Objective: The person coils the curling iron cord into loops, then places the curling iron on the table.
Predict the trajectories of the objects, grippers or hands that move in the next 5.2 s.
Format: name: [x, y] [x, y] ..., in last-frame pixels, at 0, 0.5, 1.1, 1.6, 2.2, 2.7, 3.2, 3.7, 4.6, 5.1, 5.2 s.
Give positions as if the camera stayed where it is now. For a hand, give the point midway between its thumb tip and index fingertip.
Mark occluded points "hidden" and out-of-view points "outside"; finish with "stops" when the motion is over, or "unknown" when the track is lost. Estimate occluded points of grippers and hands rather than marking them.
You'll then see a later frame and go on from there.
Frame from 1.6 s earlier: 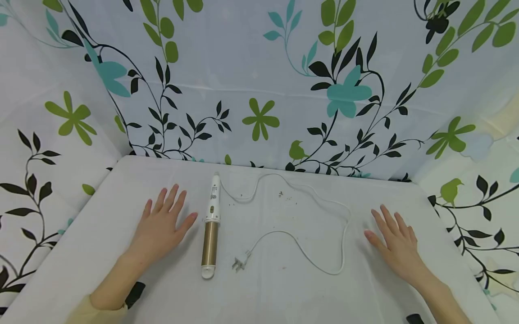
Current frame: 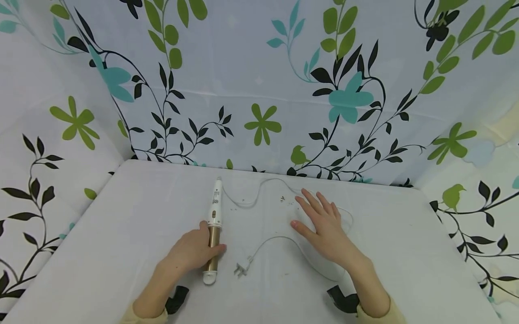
white and gold curling iron with cord: [214, 229] [218, 225] [221, 217] [232, 221] [241, 228] [244, 227] [242, 224] [237, 225] [235, 232] [240, 233] [241, 233]
left hand: [211, 236] [212, 233] [212, 222] [222, 224] [231, 228] [231, 231] [226, 229] [221, 228] [218, 232] [225, 232] [226, 232]
right hand: [289, 210] [286, 215] [286, 213] [283, 216] [276, 226] [274, 228] [274, 236] [278, 233] [285, 224] [291, 222] [292, 220]

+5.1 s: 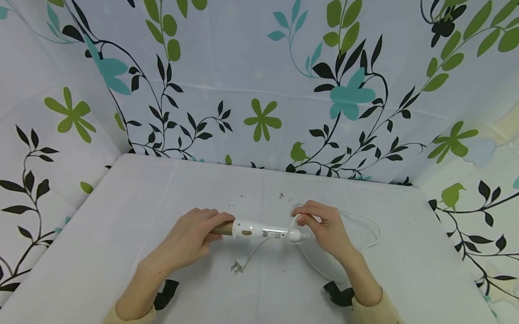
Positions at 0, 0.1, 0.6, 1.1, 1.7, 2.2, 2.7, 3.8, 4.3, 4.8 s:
white and gold curling iron with cord: [238, 229] [240, 230] [244, 230] [244, 228] [244, 229] [242, 220] [239, 212] [225, 203] [227, 209] [230, 211]
left hand: [224, 228] [224, 228] [234, 233] [232, 231] [230, 232] [229, 224] [226, 217] [213, 210] [214, 214] [217, 220]
right hand: [290, 219] [291, 217] [294, 212] [296, 208] [295, 207] [294, 204] [287, 206] [274, 220] [276, 221] [284, 218]

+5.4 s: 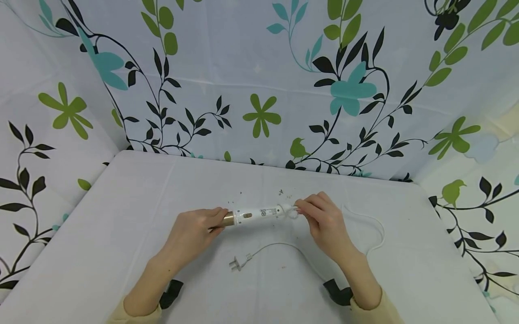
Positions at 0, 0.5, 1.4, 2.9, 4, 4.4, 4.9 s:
white and gold curling iron with cord: [238, 218] [246, 227] [250, 236] [244, 222] [230, 206] [227, 203] [225, 202]
left hand: [222, 221] [228, 228] [238, 240] [233, 228] [221, 213] [219, 210] [217, 210]
right hand: [292, 207] [294, 206] [294, 212] [287, 214] [278, 215] [282, 210] [274, 222]

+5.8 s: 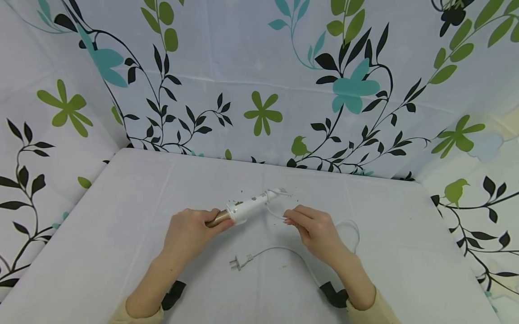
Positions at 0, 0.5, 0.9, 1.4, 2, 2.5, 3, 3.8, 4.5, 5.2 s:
white and gold curling iron with cord: [233, 213] [241, 223] [245, 229] [246, 235] [250, 243] [250, 241] [250, 235] [243, 218] [239, 214] [232, 209]
left hand: [220, 227] [226, 235] [229, 238] [232, 240] [237, 246] [241, 247] [242, 243] [236, 227] [233, 223] [226, 216]
right hand: [279, 220] [288, 212] [292, 209] [297, 209] [292, 213] [292, 215] [290, 213] [282, 214] [277, 217] [274, 223]

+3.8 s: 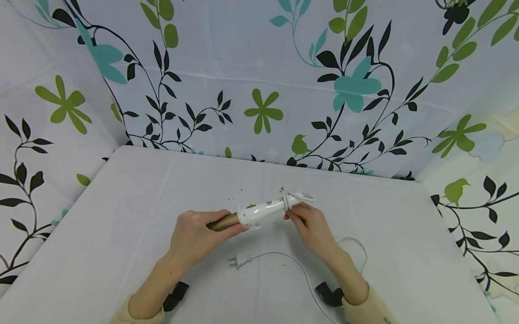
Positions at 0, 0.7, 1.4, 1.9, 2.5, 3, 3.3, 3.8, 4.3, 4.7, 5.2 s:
white and gold curling iron with cord: [243, 217] [239, 212] [232, 207] [232, 208] [232, 209] [232, 211] [235, 214] [239, 220] [241, 225] [244, 231] [246, 235]
left hand: [236, 225] [233, 222] [226, 214] [224, 216] [224, 216] [225, 219] [226, 225] [222, 235] [225, 237] [227, 240] [229, 244]
right hand: [282, 213] [277, 216] [274, 221] [278, 221] [287, 212] [289, 211] [285, 214] [287, 215] stops

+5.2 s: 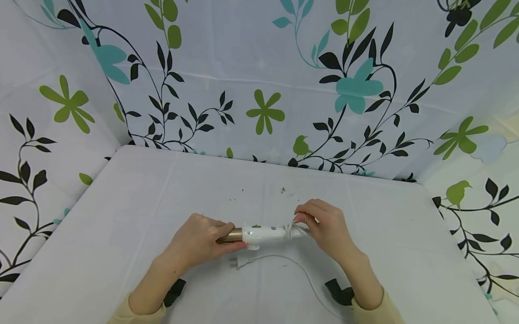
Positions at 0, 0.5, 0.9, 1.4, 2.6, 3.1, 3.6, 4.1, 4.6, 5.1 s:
white and gold curling iron with cord: [247, 235] [250, 239] [251, 240] [252, 238] [237, 209] [236, 206] [242, 212] [232, 203] stops
left hand: [230, 244] [234, 249] [240, 247] [243, 246] [231, 216] [229, 213] [234, 220] [225, 210] [221, 208] [219, 213]
right hand: [290, 217] [290, 222] [291, 220] [286, 222] [287, 209] [289, 206] [287, 214] [289, 215] [283, 214] [276, 221]

